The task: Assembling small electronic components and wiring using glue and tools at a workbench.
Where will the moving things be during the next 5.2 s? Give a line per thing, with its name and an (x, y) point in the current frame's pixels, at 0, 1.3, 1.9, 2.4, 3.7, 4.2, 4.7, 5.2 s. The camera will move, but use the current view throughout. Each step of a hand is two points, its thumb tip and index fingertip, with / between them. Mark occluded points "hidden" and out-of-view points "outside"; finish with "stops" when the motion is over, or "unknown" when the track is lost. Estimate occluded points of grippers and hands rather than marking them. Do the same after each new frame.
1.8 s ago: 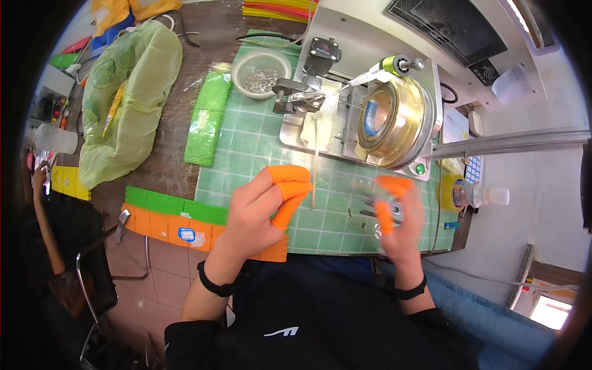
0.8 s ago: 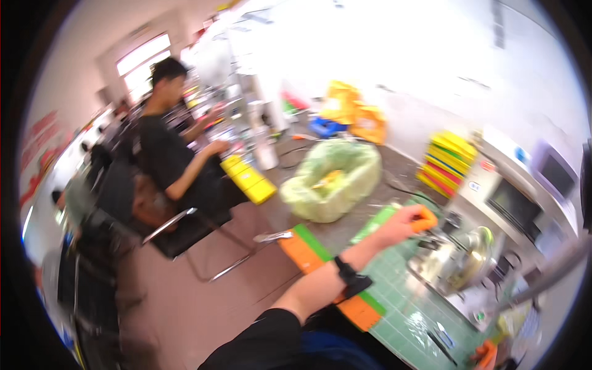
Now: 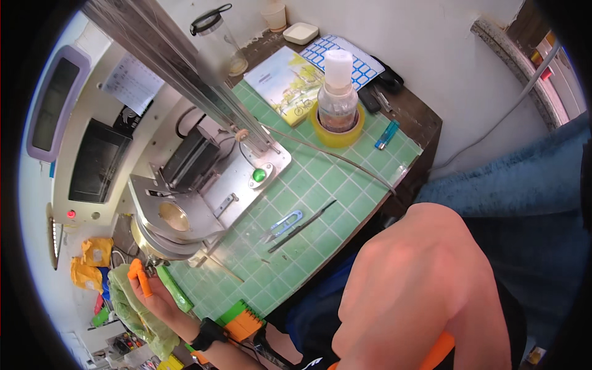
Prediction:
left hand: (140, 278)/(134, 263) (137, 278)/(131, 265) (141, 270)/(139, 261) (140, 270)/(138, 261) (140, 270)/(138, 260) (142, 274)/(136, 261) (139, 288)/(133, 274) (152, 248)/(149, 245)
right hand: (476, 278)/(454, 282) (495, 54)/(499, 35) (464, 45)/(463, 36) (478, 57)/(484, 50) (480, 57)/(483, 48) (478, 57)/(483, 48) (474, 52)/(472, 39) (172, 67)/(156, 76)

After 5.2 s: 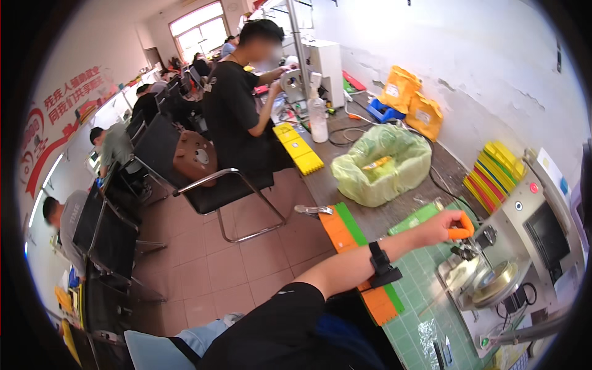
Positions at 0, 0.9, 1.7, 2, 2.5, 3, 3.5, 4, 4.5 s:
blue thread snips: (447, 351) (447, 351) (452, 358) (430, 311) (472, 290) (470, 287) (471, 285) (427, 345) (444, 355)
thin line with small metal part: hidden hidden (485, 265) (485, 263) (484, 254) (483, 253) (483, 255) hidden hidden
left hand: (466, 235)/(468, 232) (461, 231)/(469, 228) (480, 250)/(480, 250) (476, 251)/(476, 251) (483, 250)/(483, 250) (482, 249)/(484, 248) (482, 253)/(485, 251) (423, 217)/(428, 214) (383, 234)/(393, 229)

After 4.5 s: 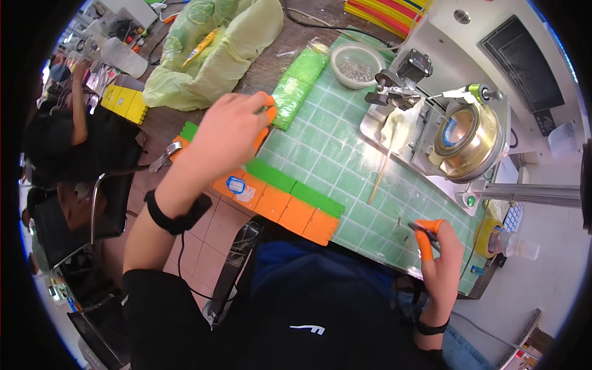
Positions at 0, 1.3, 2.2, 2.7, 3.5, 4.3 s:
left hand: (254, 127)/(263, 112) (395, 106)/(406, 85) (430, 109)/(422, 95) (380, 119)/(397, 112) (425, 133)/(426, 121) (411, 131)/(414, 118)
right hand: (418, 237)/(422, 228) (429, 108)/(430, 95) (421, 117)/(421, 108) (396, 141)/(383, 133) unknown

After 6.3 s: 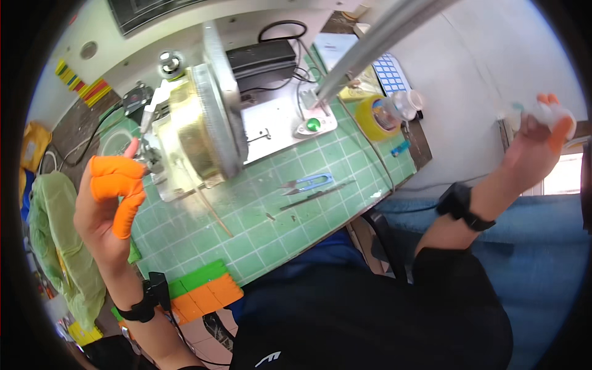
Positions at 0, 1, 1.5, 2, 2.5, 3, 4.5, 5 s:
black tweezers: (314, 195) (317, 200) (298, 194) (258, 180) (151, 140) (151, 165) hidden hidden
left hand: (142, 196)/(134, 188) (177, 179)/(166, 172) (188, 155)/(176, 151) (194, 174)/(182, 168) (162, 185)/(149, 180) (161, 185)/(149, 179) (197, 152)/(182, 152) (210, 131)/(196, 118)
right hand: (558, 117)/(549, 95) (334, 200)/(333, 185) (342, 189)/(336, 178) (371, 57)/(362, 56) (193, 95)/(187, 55) (179, 162)/(166, 131) (331, 157)/(323, 147) (364, 89)/(370, 83)

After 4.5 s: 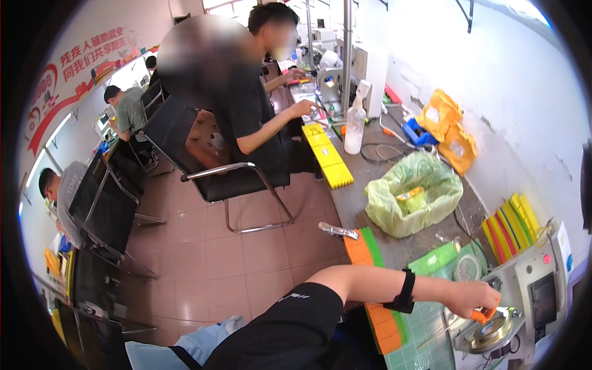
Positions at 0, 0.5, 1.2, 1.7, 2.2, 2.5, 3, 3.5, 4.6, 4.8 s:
left hand: (479, 326)/(480, 320) (483, 328)/(492, 322) (212, 194)/(213, 184) (364, 315)/(361, 308) (361, 304)/(368, 296) (364, 304)/(374, 298) (364, 303)/(370, 295) (191, 157)/(188, 148) (340, 244)/(344, 235) (348, 250)/(346, 246)
right hand: outside outside (432, 321)/(428, 309) (377, 316)/(382, 311) (378, 307)/(379, 305) (377, 308)/(380, 305) (372, 307)/(378, 303) (380, 327)/(398, 300) (374, 330)/(385, 308) (381, 334)/(394, 310)

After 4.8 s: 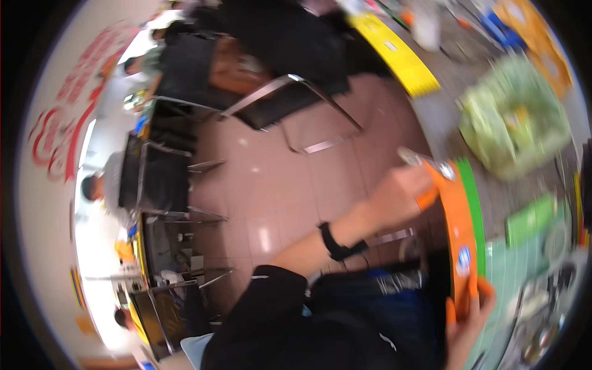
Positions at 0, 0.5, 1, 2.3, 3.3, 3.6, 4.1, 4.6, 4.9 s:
left hand: (429, 193)/(426, 188) (418, 191)/(420, 186) (418, 187)/(426, 179) (550, 262)/(562, 254) (541, 237)/(542, 232) (545, 231)/(545, 226) (547, 239)/(551, 236) (540, 230)/(540, 231) (543, 238)/(545, 237)
right hand: (451, 302)/(472, 278) (450, 295)/(469, 270) (451, 292)/(470, 267) (472, 340)/(493, 323) (480, 325)/(493, 312) (482, 331)/(492, 319) (482, 339)/(489, 329) (484, 346)/(491, 337) (482, 346)/(491, 336)

